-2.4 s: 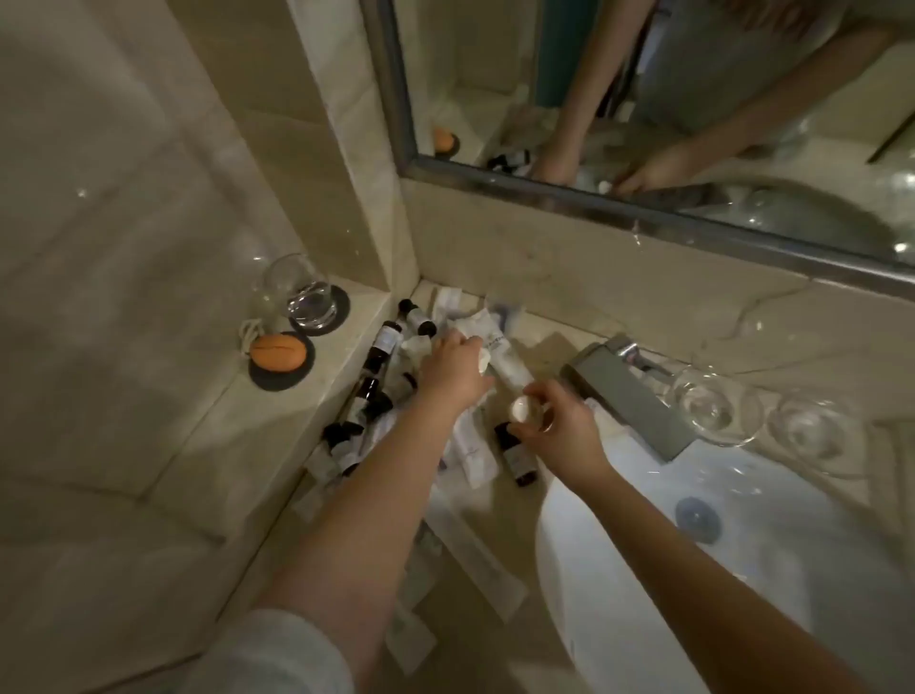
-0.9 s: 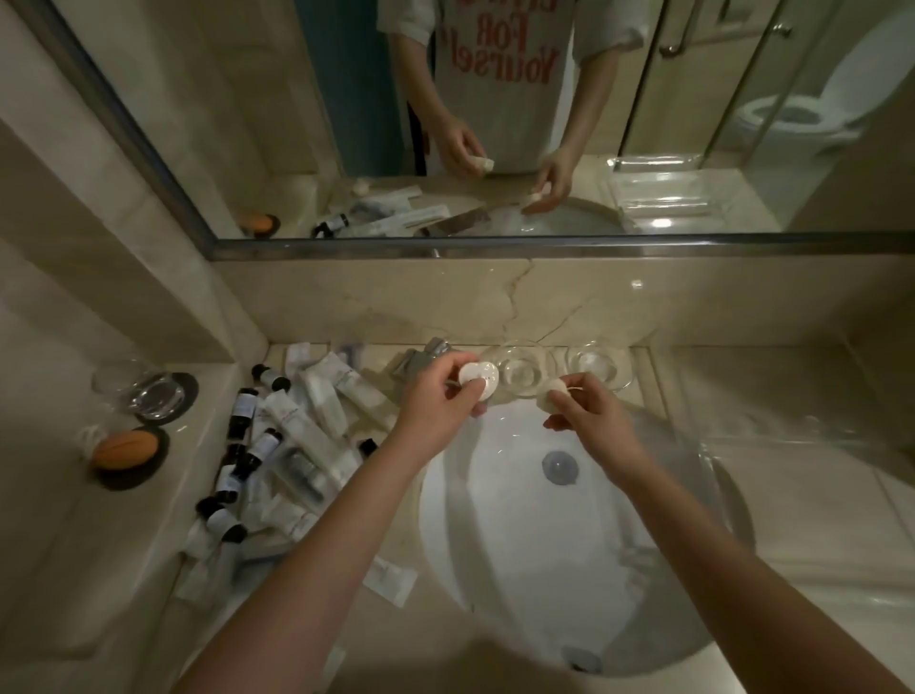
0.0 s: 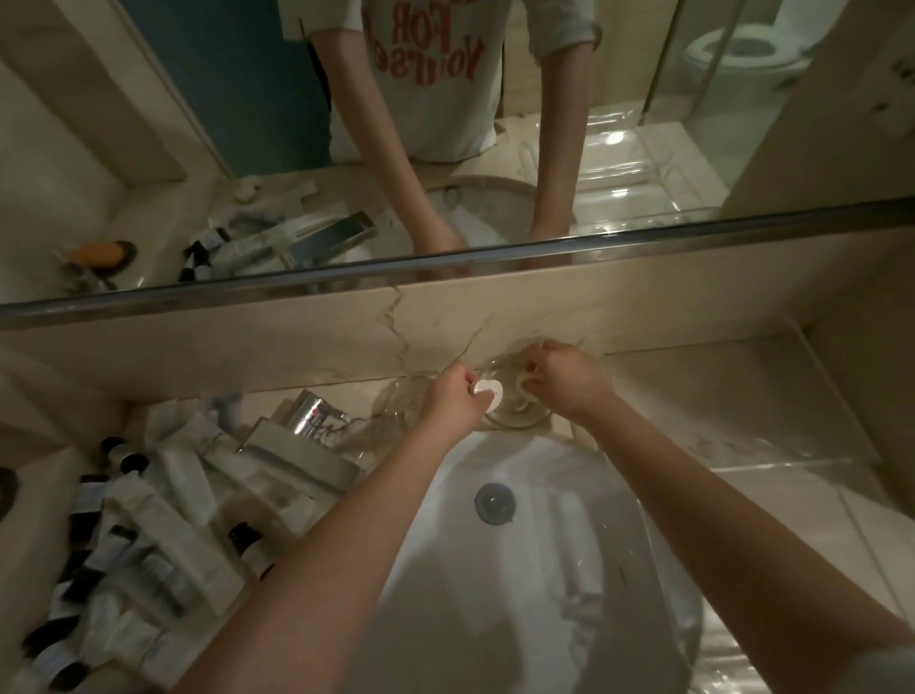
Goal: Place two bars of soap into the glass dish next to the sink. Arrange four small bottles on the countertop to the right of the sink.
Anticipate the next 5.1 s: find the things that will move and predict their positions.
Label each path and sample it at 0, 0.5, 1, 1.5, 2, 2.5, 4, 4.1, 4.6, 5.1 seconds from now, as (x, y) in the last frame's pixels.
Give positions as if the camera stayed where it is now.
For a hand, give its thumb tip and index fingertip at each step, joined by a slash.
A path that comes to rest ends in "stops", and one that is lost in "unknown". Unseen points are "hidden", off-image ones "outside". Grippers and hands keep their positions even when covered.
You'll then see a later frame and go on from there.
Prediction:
small dark bottle with white label: (101, 560) (101, 560) (101, 560) (101, 560) (101, 560) (101, 560) (98, 556) (83, 560) (183, 606) (426, 565)
small dark bottle with white label: (254, 551) (254, 551) (254, 551) (254, 551) (254, 551) (254, 551) (237, 535) (223, 546) (283, 606) (526, 568)
left hand: (489, 395)/(482, 390) (502, 392)/(482, 364) (506, 405)/(498, 375) (501, 405)/(492, 364) (454, 474)/(441, 430) (272, 649)/(265, 602) (65, 589)/(69, 562) (49, 597)/(50, 563) (148, 643)/(147, 615) (414, 576)/(404, 562)
right hand: (529, 380)/(531, 369) (524, 402)/(533, 366) (525, 400)/(536, 369) (527, 404)/(534, 360) (511, 478)/(525, 437) (354, 657)/(361, 591) (223, 556)/(242, 528) (211, 567)/(226, 541) (256, 631)/(282, 605) (506, 575)/(508, 562)

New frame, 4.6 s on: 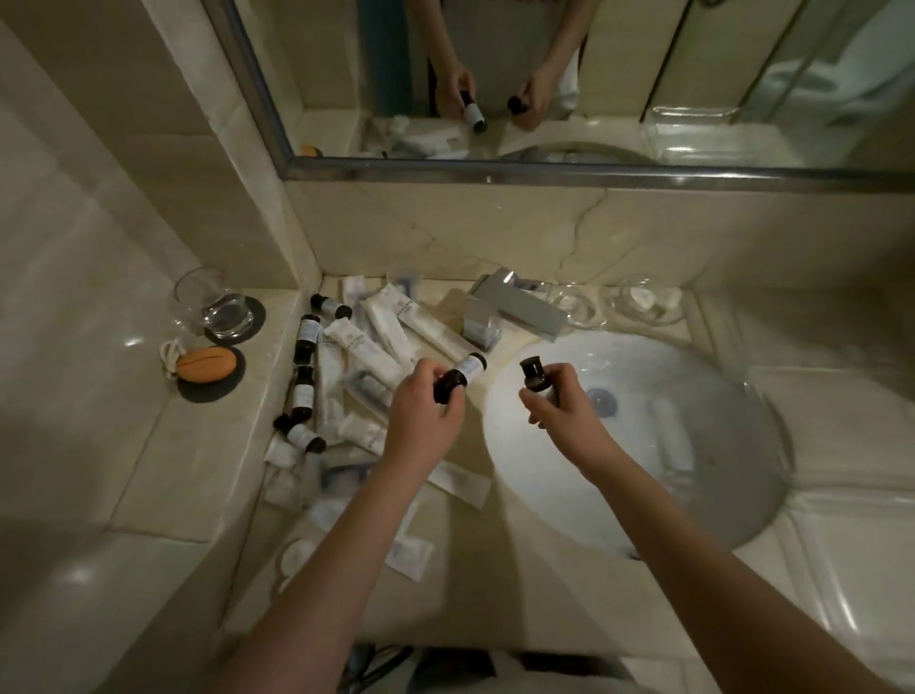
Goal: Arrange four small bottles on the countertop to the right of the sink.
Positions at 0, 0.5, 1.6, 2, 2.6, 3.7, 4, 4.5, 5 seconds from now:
small dark bottle with white label: (462, 375) (643, 368) (756, 284) (765, 281) (755, 257) (754, 259) (790, 257) (821, 265) (844, 263)
small dark bottle with white label: (538, 381) (716, 372) (802, 293) (814, 290) (789, 255) (786, 263) (851, 263) (874, 266) (879, 268)
left hand: (458, 383)/(448, 370) (647, 360)/(630, 358) (769, 281)/(755, 275) (775, 277)/(765, 258) (759, 249)/(751, 240) (766, 273)/(743, 258) (800, 272)/(781, 261) (826, 281)/(812, 271) (836, 280)/(826, 279)
right hand: (522, 391)/(531, 384) (701, 374)/(701, 367) (791, 304)/(797, 281) (814, 283)/(819, 265) (788, 250)/(785, 240) (780, 275)/(784, 264) (834, 278)/(842, 273) (854, 280)/(860, 274) (860, 287)/(862, 282)

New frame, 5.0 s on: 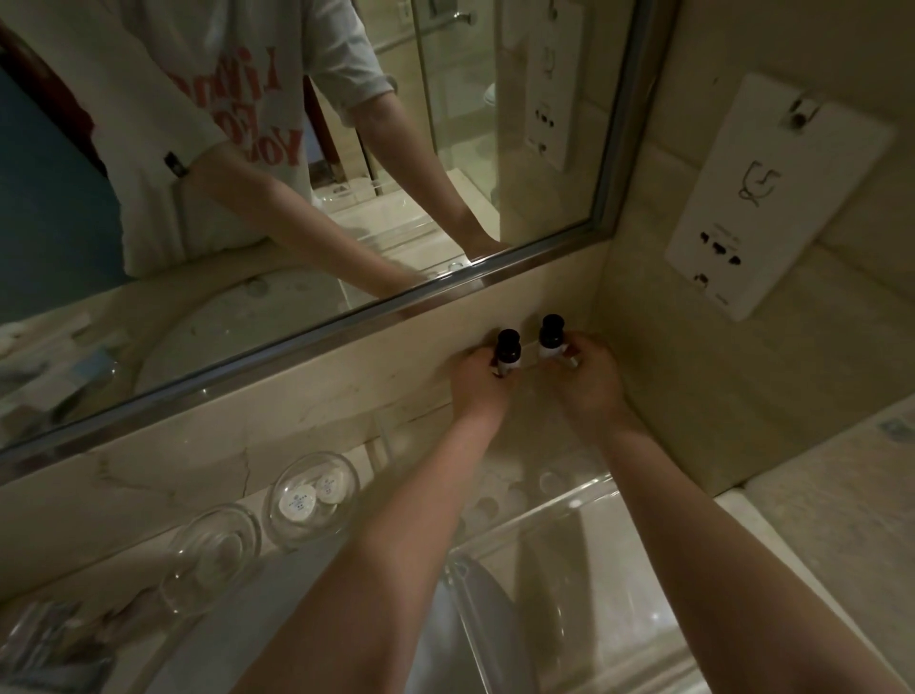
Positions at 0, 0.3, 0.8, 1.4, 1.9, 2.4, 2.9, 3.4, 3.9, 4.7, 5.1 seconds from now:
small dark bottle with white label: hidden hidden hidden outside outside outside outside outside outside (194, 673) (374, 480)
small dark bottle with white label: hidden hidden hidden outside outside outside outside outside outside (337, 634) (475, 452)
left hand: (513, 372)/(508, 371) (515, 370)/(509, 368) (485, 423)/(455, 390) outside/(234, 647) outside outside outside outside outside (205, 686)/(193, 651) (386, 492)/(375, 464)
right hand: (546, 364)/(549, 354) (549, 362)/(553, 345) (525, 413)/(542, 383) outside/(352, 650) outside outside outside outside outside (322, 663)/(324, 622) (468, 469)/(464, 438)

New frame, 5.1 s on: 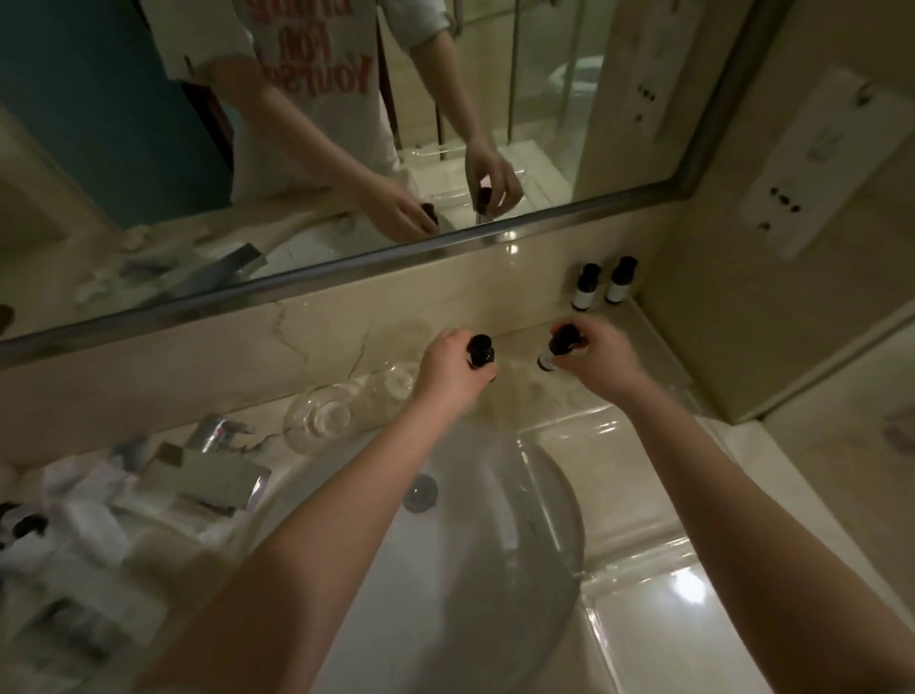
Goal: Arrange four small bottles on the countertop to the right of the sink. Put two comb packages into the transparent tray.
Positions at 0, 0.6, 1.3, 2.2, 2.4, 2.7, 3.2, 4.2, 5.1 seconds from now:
small dark bottle with white label: (482, 356) (511, 345) (521, 304) (533, 299) stops
small dark bottle with white label: (559, 348) (562, 340) (558, 293) stops
left hand: (492, 364)/(482, 346) (525, 345)/(504, 315) (527, 293)/(520, 288) (535, 287)/(529, 290) (534, 287)/(528, 294) (533, 286)/(529, 290) (519, 293)/(510, 276) (173, 653)/(165, 625) outside
right hand: (554, 358)/(552, 336) (564, 345)/(561, 308) (569, 278)/(560, 273) (571, 276)/(556, 274) (566, 277)/(553, 273) (565, 279)/(553, 268) (570, 292)/(564, 267) (272, 614)/(279, 560) outside/(83, 628)

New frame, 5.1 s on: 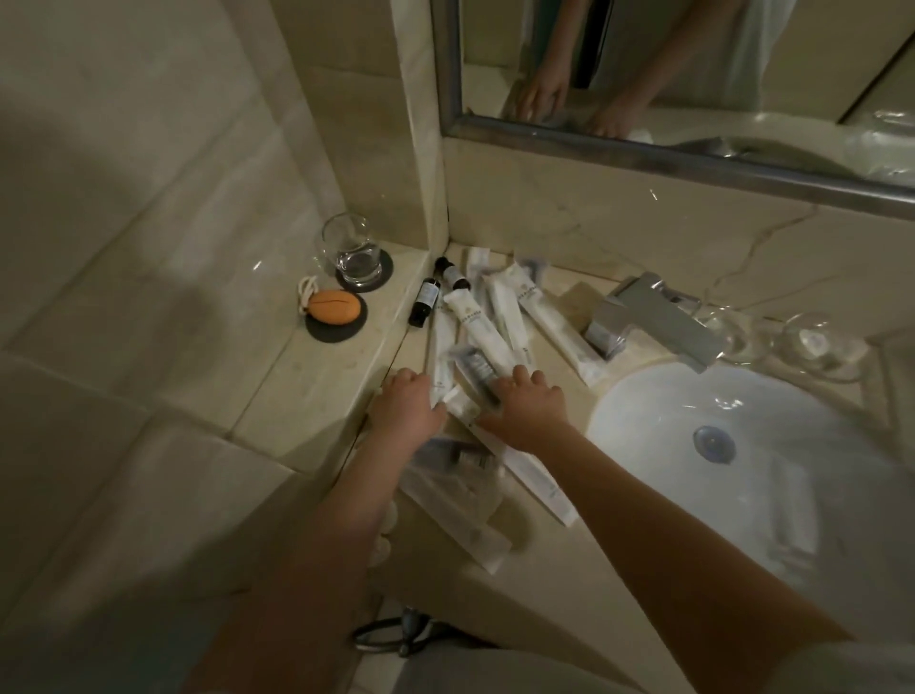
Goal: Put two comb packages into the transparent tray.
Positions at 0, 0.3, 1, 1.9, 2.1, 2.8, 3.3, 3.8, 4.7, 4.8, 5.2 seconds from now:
frosted packet with blue-gray toiletry: (479, 372) (475, 370) (537, 365) (814, 454) outside outside outside outside outside stops
frosted packet with blue-gray toiletry: (455, 458) (455, 458) (460, 439) (703, 426) (823, 428) outside outside outside outside outside outside
left hand: (443, 400)/(427, 389) (455, 409)/(441, 402) (453, 450)/(450, 444) (671, 440)/(657, 441) (795, 442)/(776, 439) outside outside outside outside outside outside
right hand: (479, 412)/(497, 379) (488, 381)/(497, 371) (544, 367)/(530, 385) (812, 448)/(799, 447) outside outside outside outside outside outside outside

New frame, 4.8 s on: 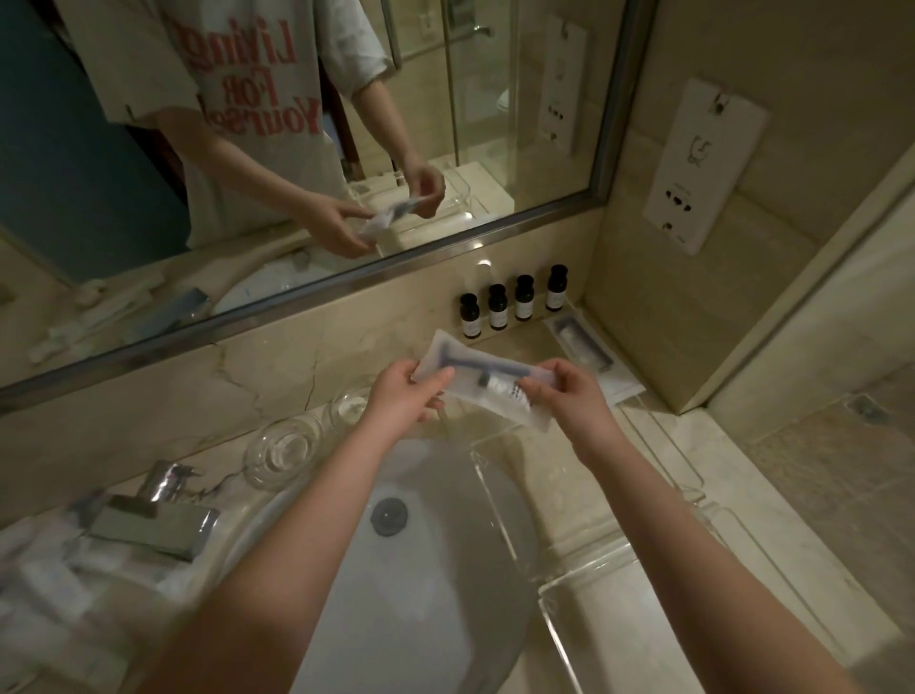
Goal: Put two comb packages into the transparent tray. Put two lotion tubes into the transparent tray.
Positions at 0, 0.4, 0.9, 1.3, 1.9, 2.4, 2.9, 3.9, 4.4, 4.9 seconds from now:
frosted packet with blue-gray toiletry: (589, 352) (589, 352) (589, 352) (579, 337) (578, 336) (576, 340) (573, 362) hidden hidden hidden
frosted packet with blue-gray toiletry: (486, 381) (505, 386) (523, 366) (540, 379) (543, 355) (544, 360) (533, 376) hidden hidden hidden
long white toiletry packet: (119, 559) (119, 559) (119, 559) (119, 559) (119, 559) (119, 559) (119, 559) (119, 559) (79, 548) (68, 548)
long white toiletry packet: (31, 643) (31, 643) (31, 643) (31, 643) (31, 643) (31, 643) (31, 643) (31, 643) (31, 643) (57, 642)
left hand: (451, 371)/(437, 369) (476, 353)/(475, 360) (487, 359)/(488, 357) (551, 390)/(522, 347) (571, 382)/(538, 335) (561, 385)/(531, 337) (434, 473)/(406, 418) outside outside (27, 606)/outside
right hand: (519, 383)/(524, 384) (500, 428)/(526, 373) (538, 392)/(544, 375) (583, 353)/(581, 324) (582, 356)/(576, 329) (580, 359)/(573, 325) (491, 469)/(493, 420) outside/(32, 637) (40, 560)/(84, 519) (30, 561)/(57, 549)

